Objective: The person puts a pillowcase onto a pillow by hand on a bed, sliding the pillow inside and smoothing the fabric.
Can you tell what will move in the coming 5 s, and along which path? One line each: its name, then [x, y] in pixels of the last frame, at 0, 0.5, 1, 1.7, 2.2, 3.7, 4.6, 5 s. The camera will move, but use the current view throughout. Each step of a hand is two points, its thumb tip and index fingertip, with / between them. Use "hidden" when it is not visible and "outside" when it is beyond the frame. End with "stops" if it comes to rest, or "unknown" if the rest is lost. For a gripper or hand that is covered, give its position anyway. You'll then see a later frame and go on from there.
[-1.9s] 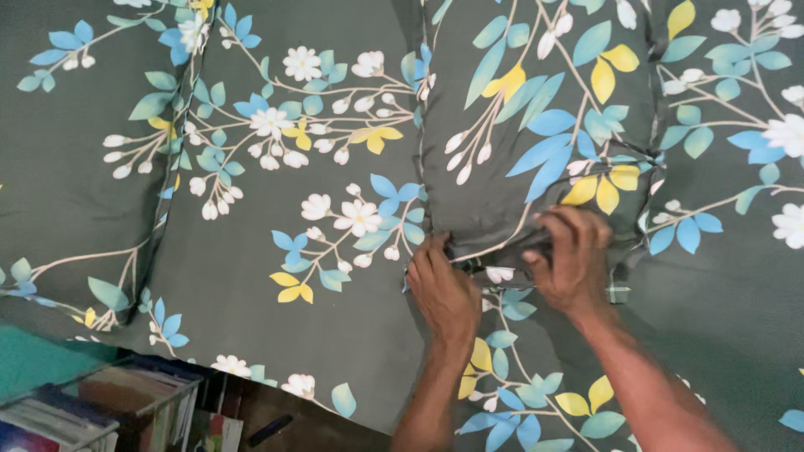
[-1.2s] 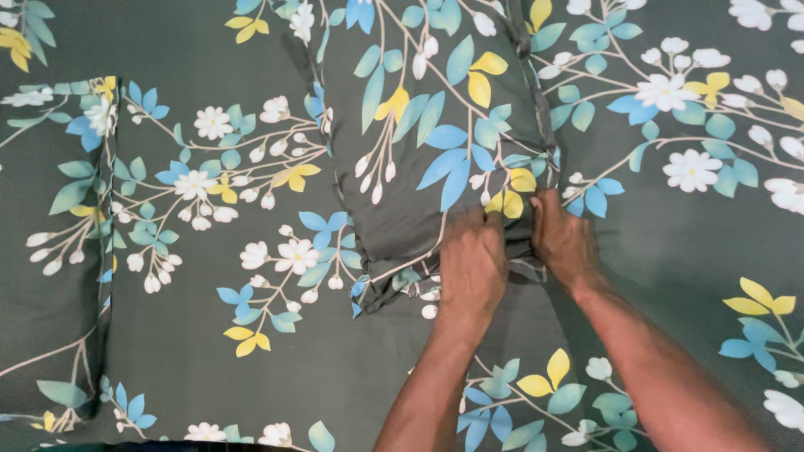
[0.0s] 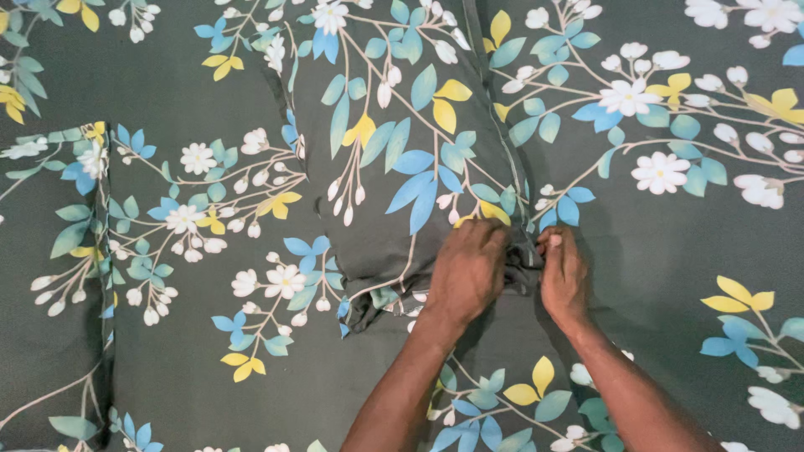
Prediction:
pillow in grey floral pillowcase: [404, 144] [406, 140] [393, 154] [374, 102] [454, 141] [470, 160] [444, 151] [442, 143]
left hand: [500, 252]/[507, 231] [406, 245]/[365, 212] [345, 209]/[307, 200] [400, 182]/[352, 67] [499, 253]/[490, 208] [393, 253]/[386, 247] [330, 188]/[349, 187] [337, 129]/[347, 164]
right hand: [555, 238]/[541, 241] [478, 234]/[486, 185] [438, 189]/[481, 137] [414, 213]/[403, 211] [586, 230]/[541, 240] [558, 225]/[575, 226] [562, 165]/[564, 174] [543, 157]/[549, 168]

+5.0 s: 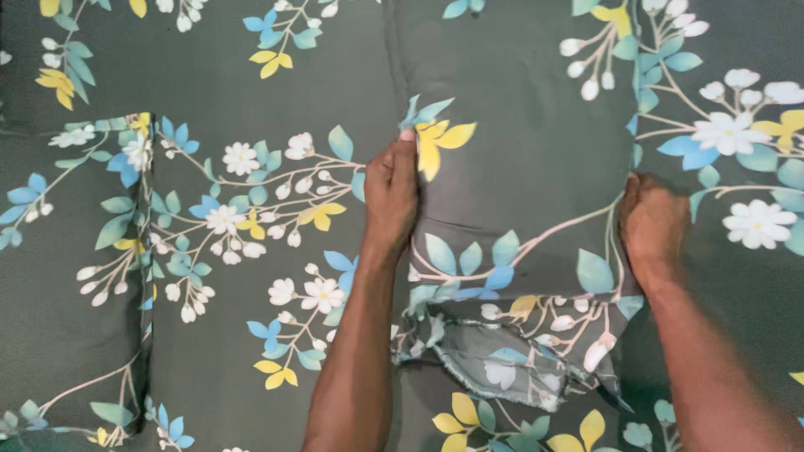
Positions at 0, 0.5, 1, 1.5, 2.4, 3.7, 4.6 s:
pillow in grey floral pillowcase: [518, 157] [512, 171] [509, 174] [516, 161] [514, 162] hidden hidden
left hand: [406, 139]/[411, 177] [386, 160]/[384, 175] [397, 95]/[413, 121] [393, 73]/[390, 100] [436, 41]/[417, 45] unknown
right hand: [631, 177]/[633, 188] [639, 187]/[647, 195] [637, 111]/[635, 130] [659, 105]/[650, 126] [621, 46]/[620, 73] unknown

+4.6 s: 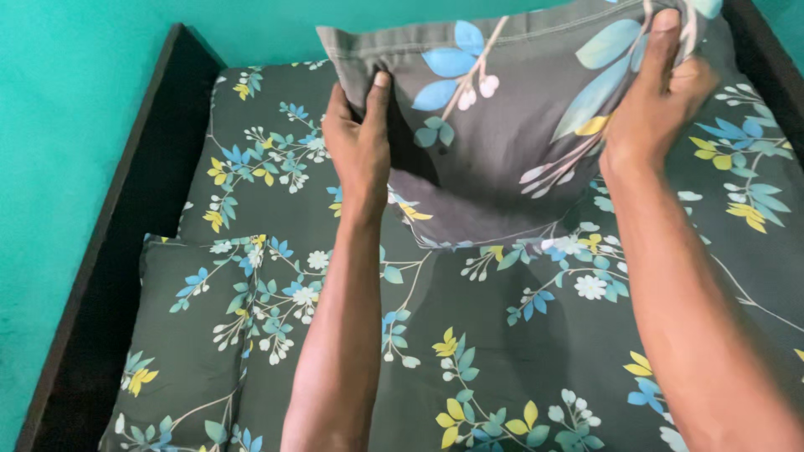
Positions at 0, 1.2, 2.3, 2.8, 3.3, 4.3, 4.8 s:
pillow in grey floral pillowcase: [502, 138] [513, 157] [482, 147] [496, 159] [475, 231] [482, 297] [460, 272]
left hand: [382, 75]/[380, 74] [415, 199]/[401, 165] [394, 199]/[402, 210] [404, 195]/[410, 204] [394, 211]/[408, 226] [430, 265]/[434, 270] [425, 246]/[423, 257]
right hand: [663, 28]/[633, 64] [655, 23]/[625, 42] [587, 156]/[594, 143] [622, 144]/[592, 142] [528, 238]/[535, 206] [514, 278]/[525, 266] [514, 264]/[519, 258]

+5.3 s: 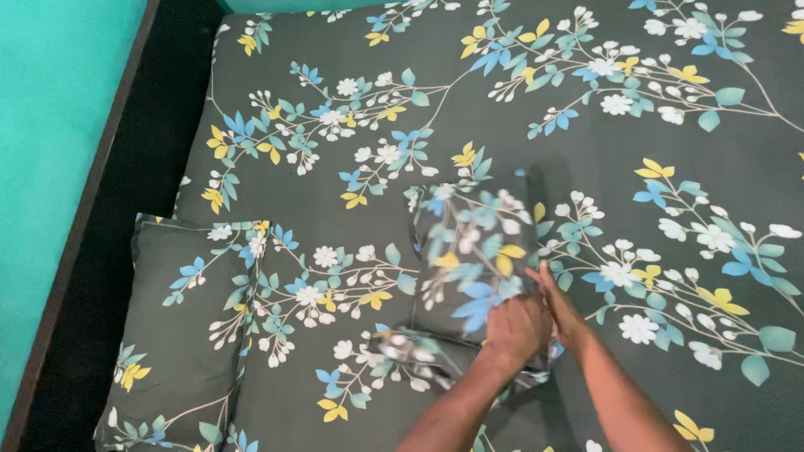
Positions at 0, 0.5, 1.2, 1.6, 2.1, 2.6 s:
pillow in grey floral pillowcase: [475, 270] [485, 288] [487, 292] [488, 286] [476, 282] [473, 285]
left hand: [543, 313]/[533, 305] [442, 359]/[411, 341] [438, 376]/[412, 359] [417, 354]/[421, 363] [443, 287]/[436, 262] [465, 223]/[456, 204]
right hand: [546, 264]/[527, 271] [528, 372]/[549, 363] [577, 404]/[578, 388] [558, 341]/[567, 335] [494, 269]/[504, 238] [470, 224]/[471, 208]

